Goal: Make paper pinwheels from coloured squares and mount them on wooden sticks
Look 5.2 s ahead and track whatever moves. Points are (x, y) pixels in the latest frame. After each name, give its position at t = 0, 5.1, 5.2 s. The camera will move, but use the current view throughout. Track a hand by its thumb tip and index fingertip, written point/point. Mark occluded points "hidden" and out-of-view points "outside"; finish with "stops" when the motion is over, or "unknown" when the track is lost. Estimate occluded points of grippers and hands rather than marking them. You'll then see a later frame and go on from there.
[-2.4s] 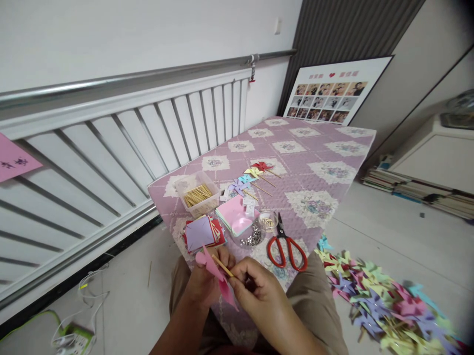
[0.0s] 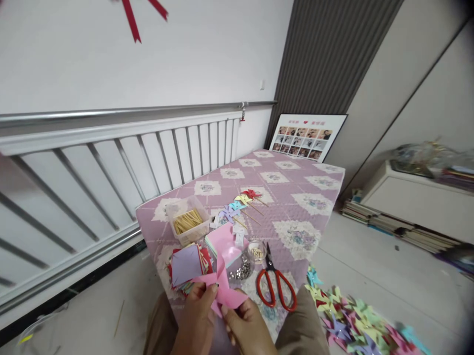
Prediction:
pink paper pinwheel on a wooden stick: (221, 284) (258, 189) (258, 189)
left hand: (220, 284)/(215, 285) (226, 296)/(232, 295) (226, 298)/(232, 295)
right hand: (219, 300)/(220, 304) (288, 252)/(290, 244) (287, 258)/(288, 250)

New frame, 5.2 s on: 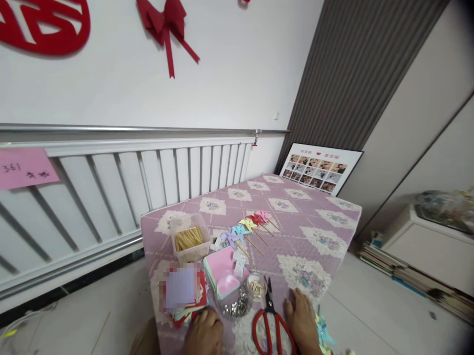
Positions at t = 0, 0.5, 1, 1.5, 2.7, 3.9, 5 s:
lavender paper square: (181, 287) (181, 287) (181, 282) (182, 283) (171, 274) (140, 289) (126, 313)
red paper square: (201, 291) (201, 291) (201, 291) (201, 291) (201, 291) (187, 306) (177, 285)
left hand: (215, 335)/(222, 333) (198, 339)/(207, 334) (180, 302)/(183, 285) (180, 301)/(182, 286) (163, 283)/(167, 279) (130, 298)/(128, 293) (116, 321)/(115, 314)
right hand: (288, 300)/(290, 291) (289, 303)/(288, 294) (285, 300)/(287, 292) (286, 300)/(286, 292) (295, 310)/(302, 300) (191, 291)/(189, 263) (178, 269)/(168, 264)

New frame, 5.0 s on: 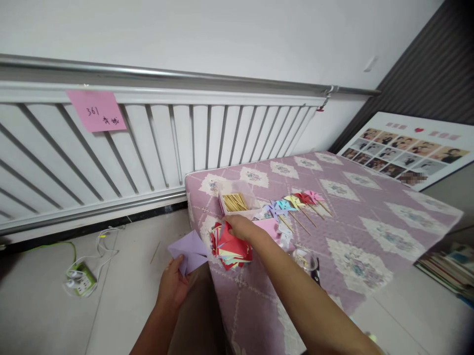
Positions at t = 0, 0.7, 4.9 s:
lavender paper square: (190, 251) (258, 280) (282, 287)
red-handled scissors: (316, 274) (316, 274) outside
left hand: (186, 255)/(184, 250) (245, 272)/(248, 272) (281, 279)/(277, 277)
right hand: (232, 229)/(222, 223) (268, 284)/(264, 282) outside/(286, 345)

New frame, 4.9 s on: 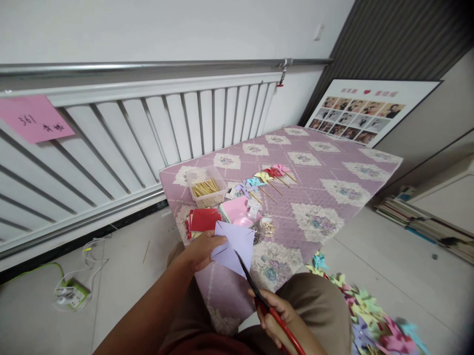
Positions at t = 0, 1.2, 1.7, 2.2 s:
lavender paper square: (233, 247) hidden (236, 239) (243, 255)
red-handled scissors: (261, 299) (261, 297) (274, 270) (270, 267)
right hand: (263, 314)/(246, 293) (267, 318)/(248, 288) (264, 271)/(267, 254) (253, 261)/(256, 254)

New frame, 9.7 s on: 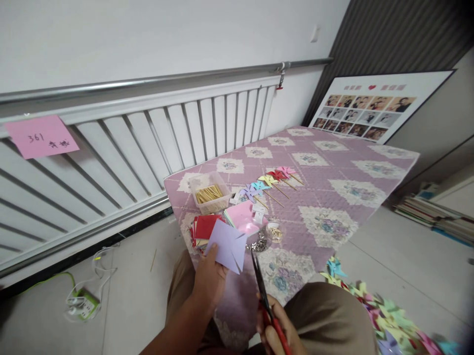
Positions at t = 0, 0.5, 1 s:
lavender paper square: (227, 246) (238, 254) (243, 265)
left hand: (220, 244)/(216, 237) (231, 254)/(237, 248) unknown

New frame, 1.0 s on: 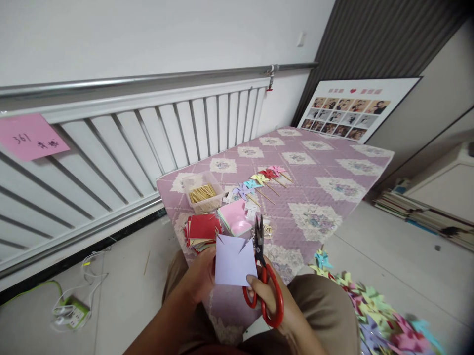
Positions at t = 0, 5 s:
lavender paper square: (236, 260) (226, 252)
red-handled scissors: (261, 269) (301, 278)
right hand: (245, 273)/(247, 261) (290, 276)/(294, 261)

